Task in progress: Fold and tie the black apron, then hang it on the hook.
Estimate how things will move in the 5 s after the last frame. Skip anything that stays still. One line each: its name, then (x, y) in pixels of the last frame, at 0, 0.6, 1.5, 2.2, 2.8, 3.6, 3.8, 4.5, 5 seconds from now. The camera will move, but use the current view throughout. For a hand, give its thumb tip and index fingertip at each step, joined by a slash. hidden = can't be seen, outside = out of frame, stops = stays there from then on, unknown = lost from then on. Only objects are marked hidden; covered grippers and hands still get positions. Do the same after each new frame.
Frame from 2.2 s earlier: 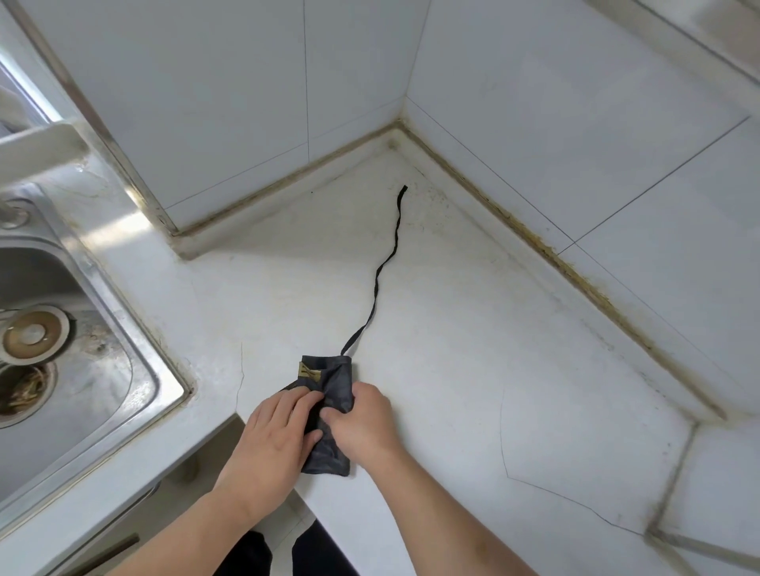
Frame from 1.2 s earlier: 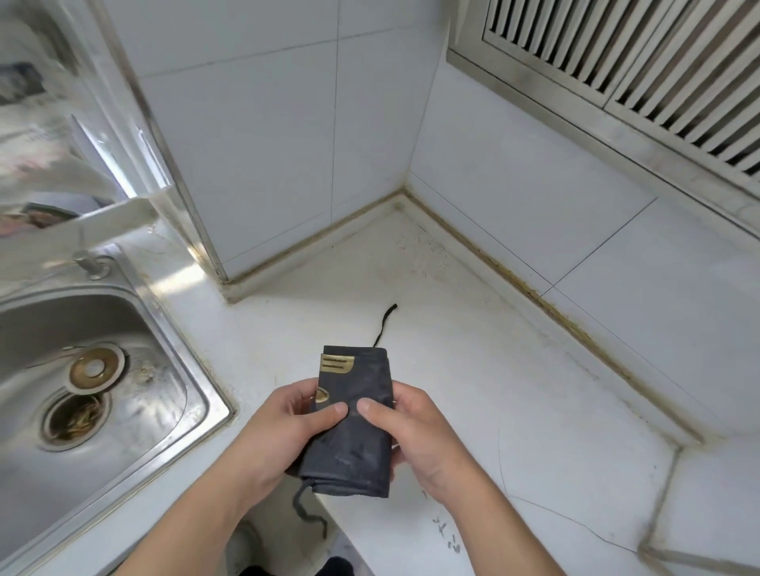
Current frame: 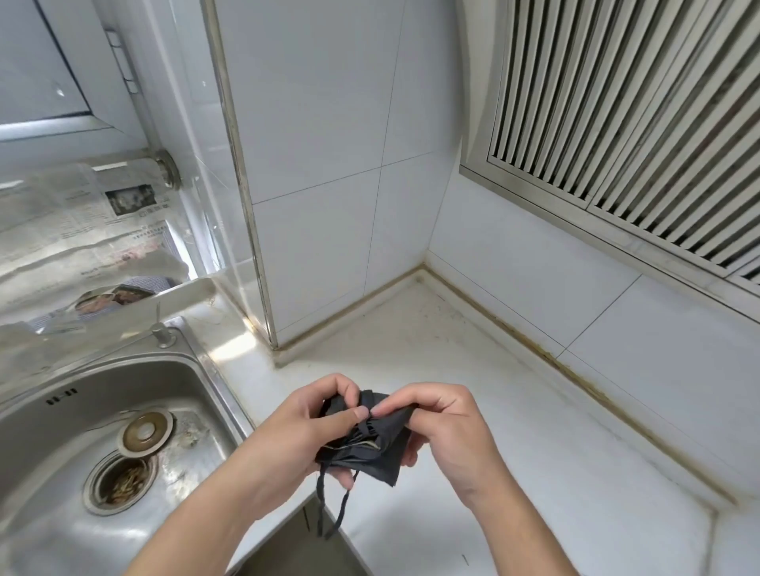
black apron: (363, 436) (360, 417) (364, 430) (322, 376) (359, 441) (338, 379) (325, 380) (349, 419) (337, 420)
left hand: (364, 411)/(356, 414) (362, 405)/(375, 399) (370, 432)/(370, 428) (316, 371)/(333, 374) (356, 433)/(367, 419) (329, 361)/(339, 368) (313, 359)/(321, 363) (346, 394)/(355, 392) (324, 399)/(333, 416)
right hand: (409, 420)/(377, 412) (389, 395)/(397, 381) (374, 442)/(370, 457) (335, 469)/(330, 511) (383, 376)/(377, 406) (324, 486)/(330, 449) (351, 454)/(342, 479) (372, 429)/(357, 428) (360, 488)/(361, 497)

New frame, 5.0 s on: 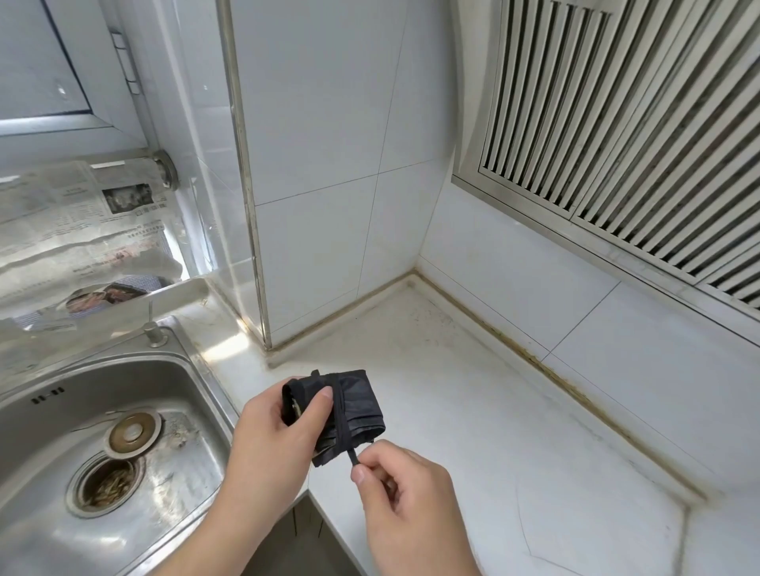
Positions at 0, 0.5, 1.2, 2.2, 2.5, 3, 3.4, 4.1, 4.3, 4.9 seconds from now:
black apron: (338, 412) (330, 408) (368, 464) (370, 506) (376, 520) (381, 525) (380, 525) (377, 515) stops
left hand: (326, 392)/(334, 408) (315, 388)/(325, 399) (353, 445)/(381, 434) (363, 487)/(371, 495) (370, 502)/(379, 510) (385, 512)/(392, 514) (384, 505)/(382, 519) (378, 498)/(376, 513) (380, 502)/(385, 505) (379, 503)/(384, 506)
right hand: (360, 476)/(360, 484) (363, 500)/(370, 504) (385, 418)/(383, 435) (385, 484)/(380, 499) (376, 506)/(374, 510) (376, 504)/(385, 502) (390, 502)/(390, 500) (382, 514)/(385, 505) (385, 509)/(381, 503) (394, 517)/(393, 516)

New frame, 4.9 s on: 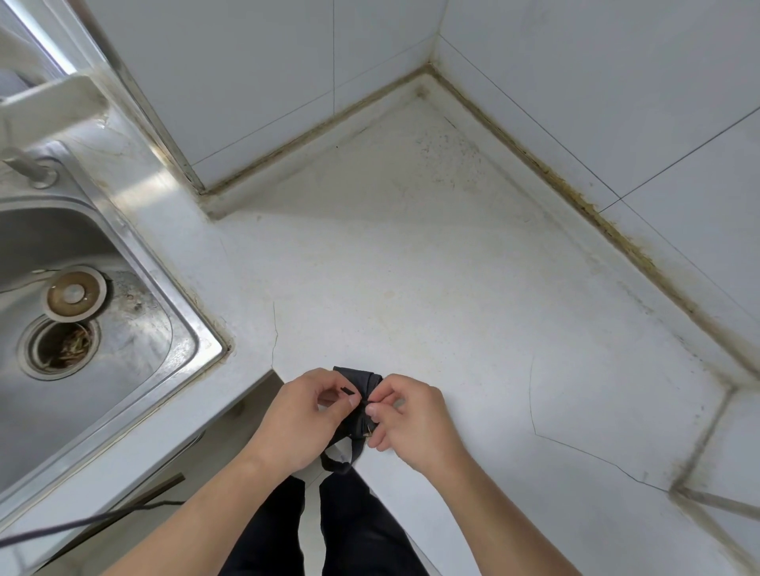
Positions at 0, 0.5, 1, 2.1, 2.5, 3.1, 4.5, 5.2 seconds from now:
black apron: (356, 410) (357, 398) (371, 396) (384, 422) (385, 433) (376, 427) (370, 420) (370, 423)
left hand: (354, 396)/(360, 400) (333, 388)/(337, 396) (324, 388)/(327, 398) (372, 423)/(373, 432) (374, 414)/(382, 415) (349, 404)/(357, 411) (370, 392)/(370, 394) (358, 402)/(364, 400)
right hand: (375, 407)/(373, 409) (396, 405)/(394, 410) (421, 417)/(423, 424) (410, 405)/(400, 415) (406, 400)/(396, 411) (413, 420)/(402, 428) (381, 410)/(375, 407) (372, 414)/(371, 412)

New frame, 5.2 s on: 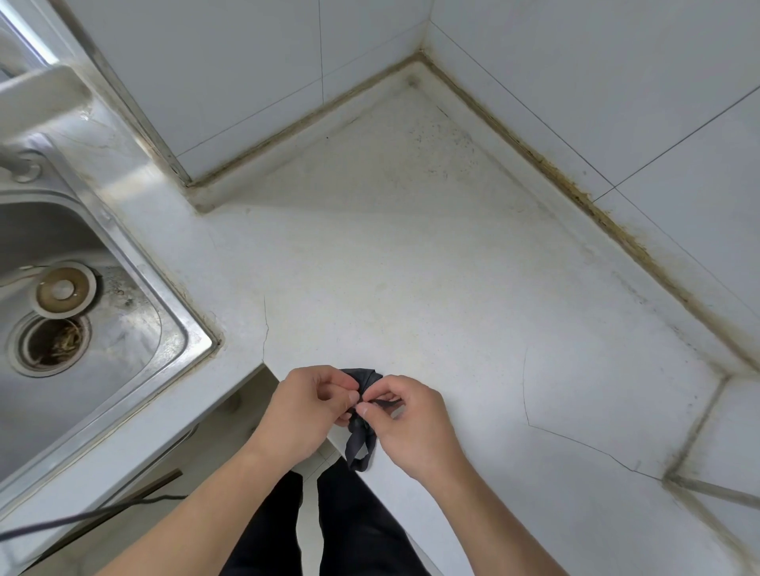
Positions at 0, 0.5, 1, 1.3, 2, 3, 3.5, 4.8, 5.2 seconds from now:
black apron: (361, 416) (362, 418) (365, 406) (369, 397) (357, 416) (362, 424) (366, 425) (370, 427) (375, 425)
left hand: (349, 395)/(354, 392) (358, 401)/(367, 398) (371, 401)/(380, 399) (356, 388)/(365, 388) (355, 377)/(362, 387) (365, 396)/(373, 399) (369, 384)/(371, 402) (370, 401)/(377, 411) (373, 413)/(377, 410)
right hand: (363, 406)/(362, 404) (373, 401)/(368, 404) (373, 398)/(369, 403) (394, 381)/(386, 387) (365, 392)/(359, 392) (365, 376)/(361, 373) (379, 388)/(370, 370) (382, 407)/(380, 404) (383, 405)/(374, 405)

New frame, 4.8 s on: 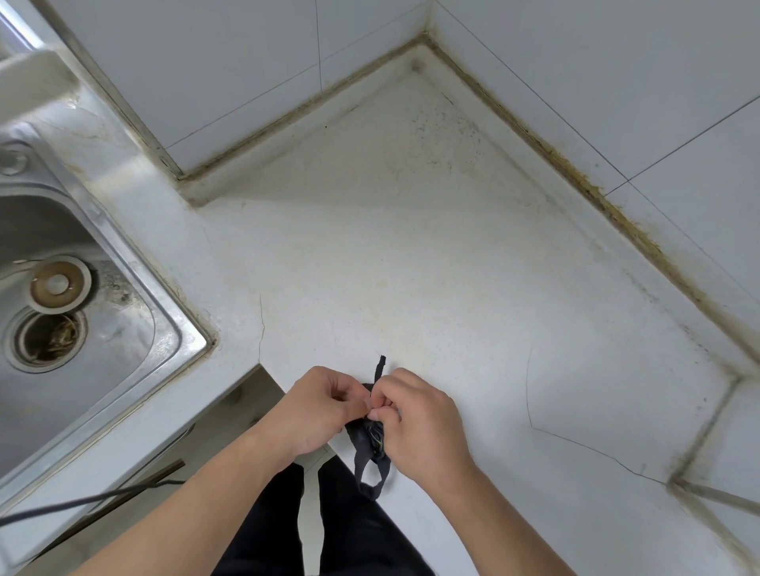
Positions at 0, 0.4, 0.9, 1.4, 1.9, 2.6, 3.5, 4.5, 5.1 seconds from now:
black apron: (368, 432) (373, 429) (374, 418) (375, 418) (377, 416) (376, 411) (380, 402) stops
left hand: (368, 405)/(374, 416) (371, 417)/(375, 414) (380, 415)/(375, 414) (366, 413)/(369, 410) (368, 418)/(370, 421) (371, 409)/(368, 416) stops
right hand: (380, 410)/(378, 409) (381, 408)/(372, 409) (379, 417)/(374, 413) (387, 418)/(375, 411) (398, 418)/(382, 426) (392, 410)/(385, 416) (391, 410)/(382, 413) (387, 406)/(380, 408) (391, 407)/(385, 412)

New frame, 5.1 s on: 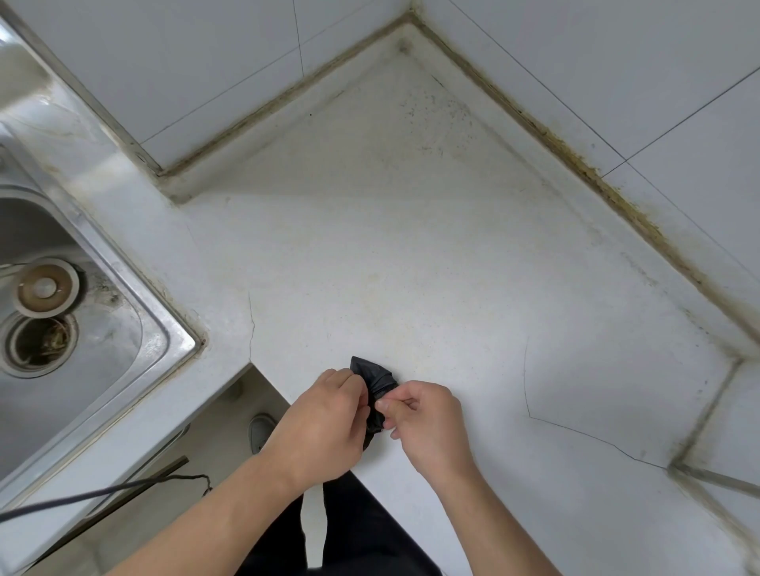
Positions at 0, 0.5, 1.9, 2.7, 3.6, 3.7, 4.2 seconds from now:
black apron: (373, 397) (371, 400) (144, 502) hidden hidden hidden hidden
left hand: (361, 407)/(358, 413) (355, 405)/(354, 412) (41, 458)/(60, 481) unknown
right hand: (385, 402)/(379, 407) (389, 401)/(385, 406) (148, 544)/(59, 434) unknown

